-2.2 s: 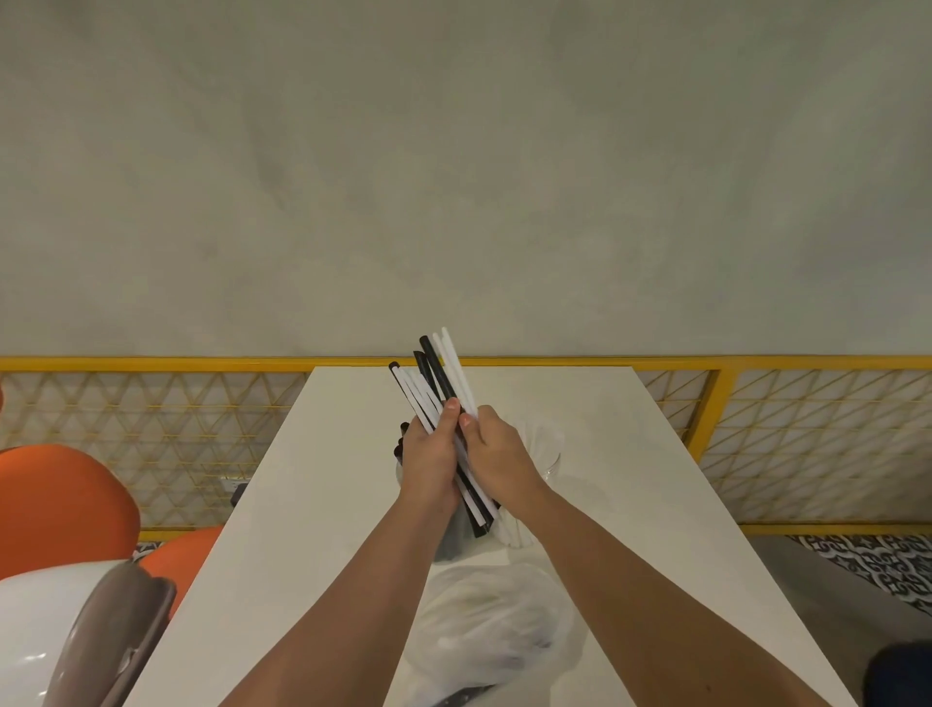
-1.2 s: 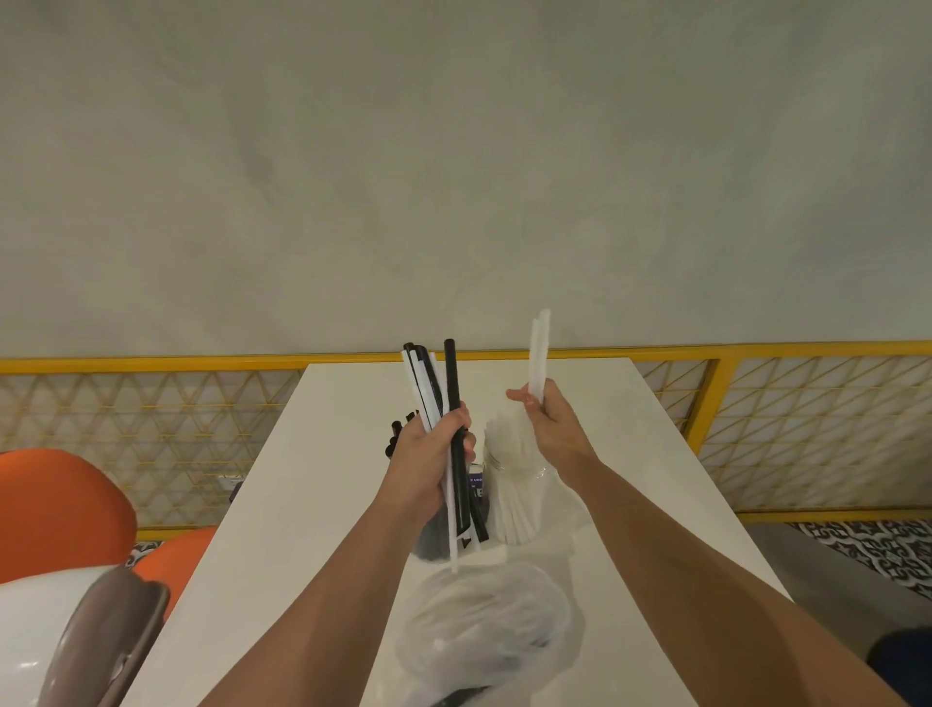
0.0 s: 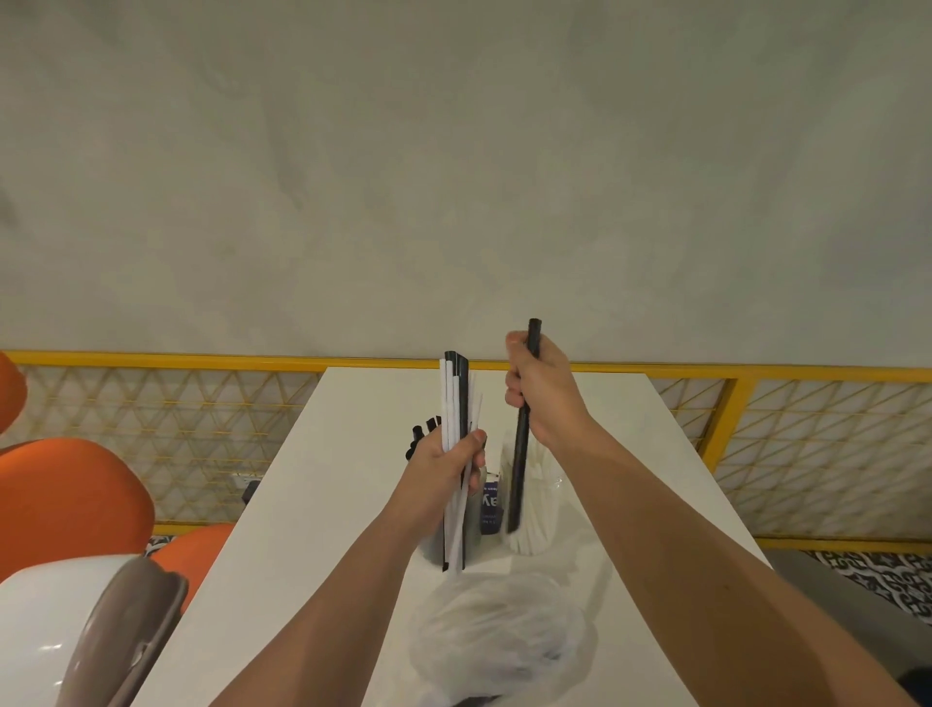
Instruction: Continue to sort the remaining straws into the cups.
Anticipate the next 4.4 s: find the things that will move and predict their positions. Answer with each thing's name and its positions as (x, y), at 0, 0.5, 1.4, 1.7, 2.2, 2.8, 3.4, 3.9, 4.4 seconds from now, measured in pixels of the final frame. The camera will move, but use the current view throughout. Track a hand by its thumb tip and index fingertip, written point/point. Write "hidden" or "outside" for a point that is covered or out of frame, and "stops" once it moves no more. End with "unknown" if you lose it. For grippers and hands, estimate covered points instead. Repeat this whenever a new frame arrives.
bunch of black and white straws: (456, 455) (447, 456) (376, 467) (377, 470) (383, 468) (407, 464) (434, 452) (405, 399) (431, 395)
few black straws: (524, 423) (518, 406) (447, 369) (456, 398) (447, 427) hidden hidden hidden hidden
left hand: (482, 430)/(482, 446) (482, 444)/(468, 470) (406, 431)/(403, 447) (406, 435)/(404, 452) (416, 435)/(410, 458) (425, 430)/(443, 445) (457, 402)/(462, 424) (409, 352)/(411, 365) (451, 373)/(452, 386)
right hand: (507, 337)/(503, 343) (474, 326)/(471, 349) (443, 311)/(440, 325) (445, 369)/(459, 353) (441, 407)/(449, 371) (383, 421)/(407, 436) (444, 383)/(445, 403) (492, 433)/(460, 471) (456, 422)/(441, 439)

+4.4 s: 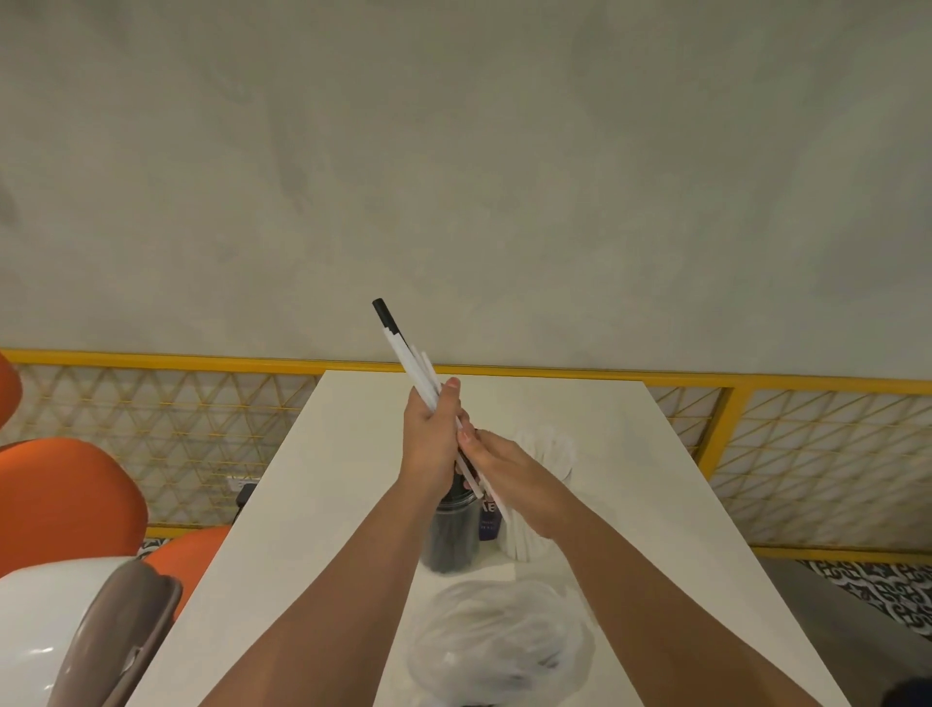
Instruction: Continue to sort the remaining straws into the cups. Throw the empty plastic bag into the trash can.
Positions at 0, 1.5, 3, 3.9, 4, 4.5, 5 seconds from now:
clear plastic bag: (495, 643) (495, 643) (495, 643) (495, 643) (495, 643) (517, 690) (504, 679)
bunch of black and white straws: (433, 399) (557, 385) hidden hidden hidden hidden hidden
single black straw: hidden (446, 389) (495, 382) hidden hidden hidden hidden
bunch of black and white straws: hidden hidden hidden outside outside outside (505, 685)
left hand: (453, 377)/(453, 390) (461, 387)/(478, 388) (467, 444)/(452, 388) (468, 541)/(480, 538) (480, 583)/(496, 589) (520, 694)/(500, 649) (515, 699)/(499, 642)
right hand: (458, 427)/(442, 444) (531, 404)/(533, 405) (494, 345)/(507, 301) (494, 514)/(480, 522) (514, 574)/(499, 591) (524, 672)/(503, 640) (536, 648)/(533, 658)

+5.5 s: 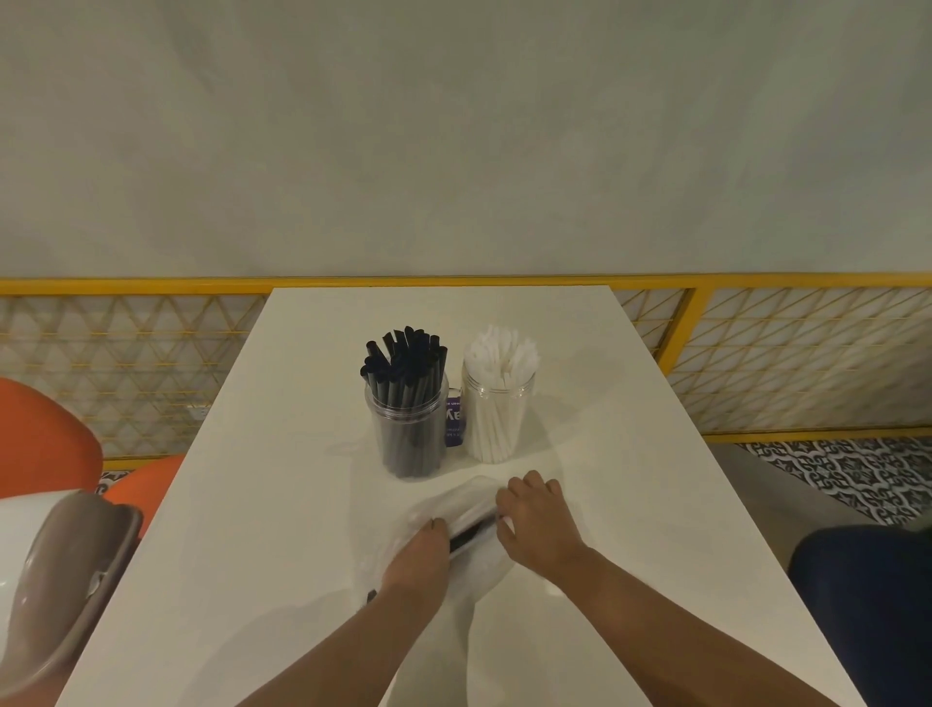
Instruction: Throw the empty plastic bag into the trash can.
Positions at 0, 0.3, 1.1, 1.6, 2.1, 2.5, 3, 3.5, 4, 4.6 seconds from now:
clear plastic bag: (463, 547) (458, 540) (457, 535) (453, 514) (448, 517) (460, 519) (467, 516) (461, 509) (450, 527) (452, 530)
bunch of black and white straws: (453, 545) (439, 539) (435, 534) (428, 523) (417, 510) (422, 507) (420, 486) (422, 490) (404, 425) (433, 409)
left hand: (439, 544)/(439, 529) (426, 545)/(427, 533) (428, 543)/(428, 536) (419, 530)/(420, 515) (411, 521)/(414, 508) (427, 516)/(432, 511) (456, 508)/(453, 501) (428, 510)/(431, 508) (439, 434)/(446, 437) (466, 404)/(480, 411)
right hand: (503, 543)/(508, 533) (513, 495)/(508, 500) (515, 499)/(508, 503) (481, 487)/(484, 473) (471, 465)/(472, 463) (507, 471)/(501, 479) (530, 470)/(523, 480) (531, 450)/(517, 448) (508, 485)/(515, 457) (433, 375)/(435, 392)

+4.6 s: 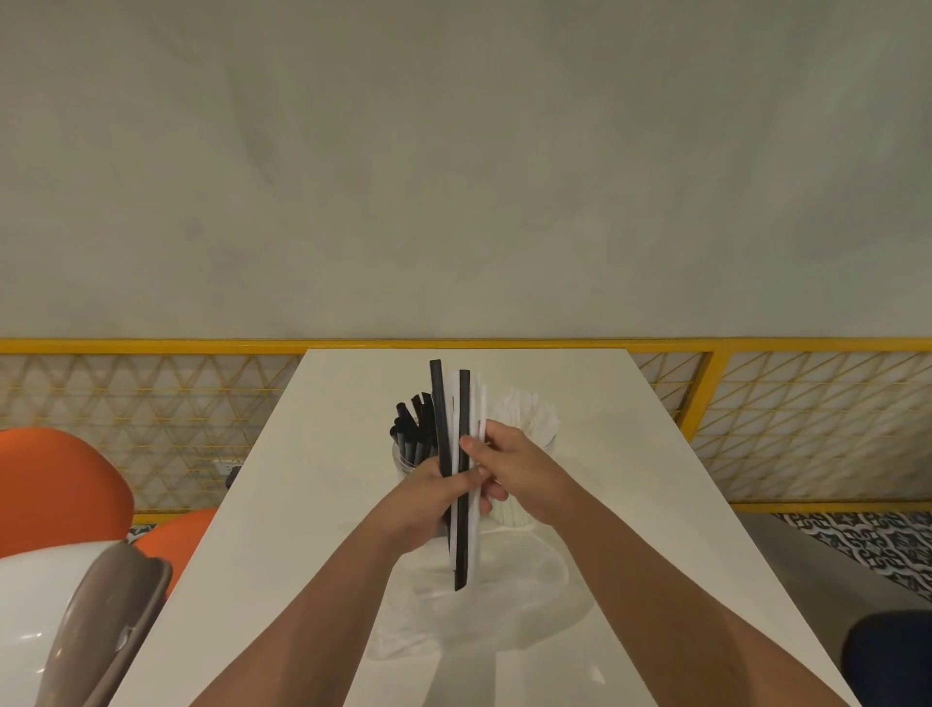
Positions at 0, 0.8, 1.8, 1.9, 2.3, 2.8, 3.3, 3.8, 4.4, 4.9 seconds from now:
bunch of black and white straws: (460, 469) (437, 439) (451, 436) (450, 436) (441, 432) (444, 426) (374, 417) (382, 419) (414, 405) (519, 359)
few white wrapped straws: (481, 423) (548, 365) hidden hidden hidden hidden hidden hidden hidden hidden
pair of black straws: hidden hidden hidden hidden (469, 428) (500, 416) (487, 359) (450, 409) hidden hidden
left hand: (489, 465)/(503, 472) (469, 423)/(475, 436) (477, 406)/(479, 432) (475, 403)/(484, 428) (467, 405)/(482, 423) (470, 410)/(467, 427) (393, 406)/(395, 420) (404, 411)/(405, 426) (433, 405)/(434, 422) (518, 400)/(514, 388)
right hand: (459, 436)/(461, 452) (566, 327)/(551, 333) (466, 348)/(460, 346) (459, 350)/(447, 362) (474, 339)/(464, 354) (453, 343)/(461, 361) (487, 294)/(481, 300) (430, 391)/(433, 391) (444, 376)/(440, 353) (524, 321)/(508, 320)

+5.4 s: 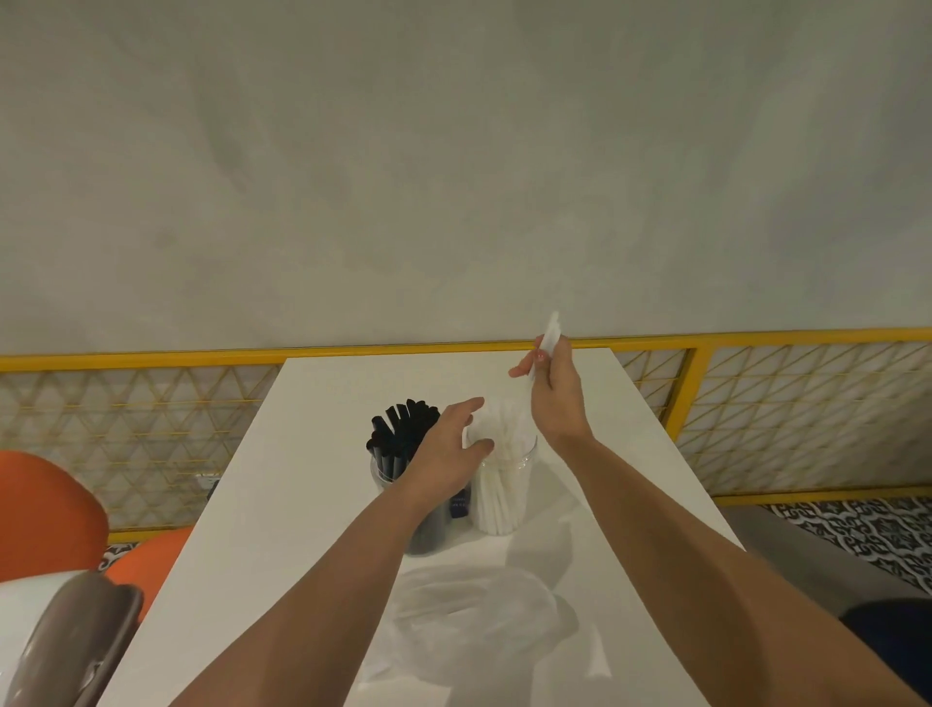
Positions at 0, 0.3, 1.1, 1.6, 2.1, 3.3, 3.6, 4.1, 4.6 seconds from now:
clear plastic bag: (466, 620) (466, 620) (466, 620) (476, 624) (466, 601) (474, 590) (491, 616) (507, 626) (507, 626)
bunch of black and white straws: (540, 364) (506, 426) hidden hidden hidden hidden hidden hidden hidden
bunch of white wrapped straws: hidden hidden hidden hidden hidden (407, 491) (408, 465) (499, 439) (557, 380)
left hand: (491, 436)/(483, 394) (491, 443)/(486, 398) (477, 544)/(490, 541) (470, 661)/(458, 580) (433, 616)/(434, 604) (428, 480)/(424, 517) (425, 418)/(426, 456) (512, 460)/(495, 403) (532, 471)/(468, 384)
right hand: (543, 350)/(530, 347) (512, 417)/(512, 401) (474, 444)/(463, 447) (506, 619)/(491, 560) (488, 549)/(480, 534) (532, 547)/(519, 546) (550, 567)/(552, 554) (471, 428)/(482, 415) (570, 336)/(561, 343)

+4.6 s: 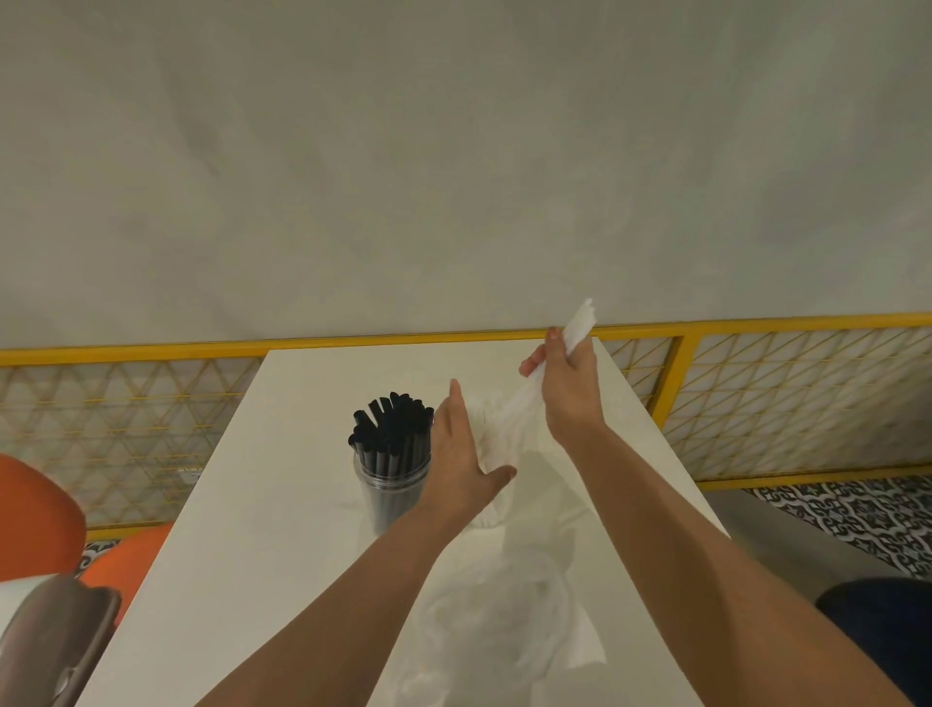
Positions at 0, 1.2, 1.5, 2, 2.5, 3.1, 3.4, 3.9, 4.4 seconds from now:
bunch of white wrapped straws: (543, 372) (503, 366) (493, 405) (496, 421) hidden hidden hidden hidden hidden
left hand: (518, 465)/(452, 377) (515, 442)/(450, 391) (518, 443)/(453, 390) (509, 440)/(465, 375) (515, 418)/(457, 342) (409, 417)/(373, 351) (400, 451)/(368, 390) (397, 454)/(349, 389) (360, 502)/(316, 469)
right hand: (556, 326)/(546, 334) (496, 330)/(484, 342) (478, 374)/(476, 379) (481, 404)/(485, 388) (512, 351)/(510, 334) (397, 455)/(418, 374) (396, 438)/(403, 379) (398, 423)/(387, 384) (454, 654)/(424, 557)

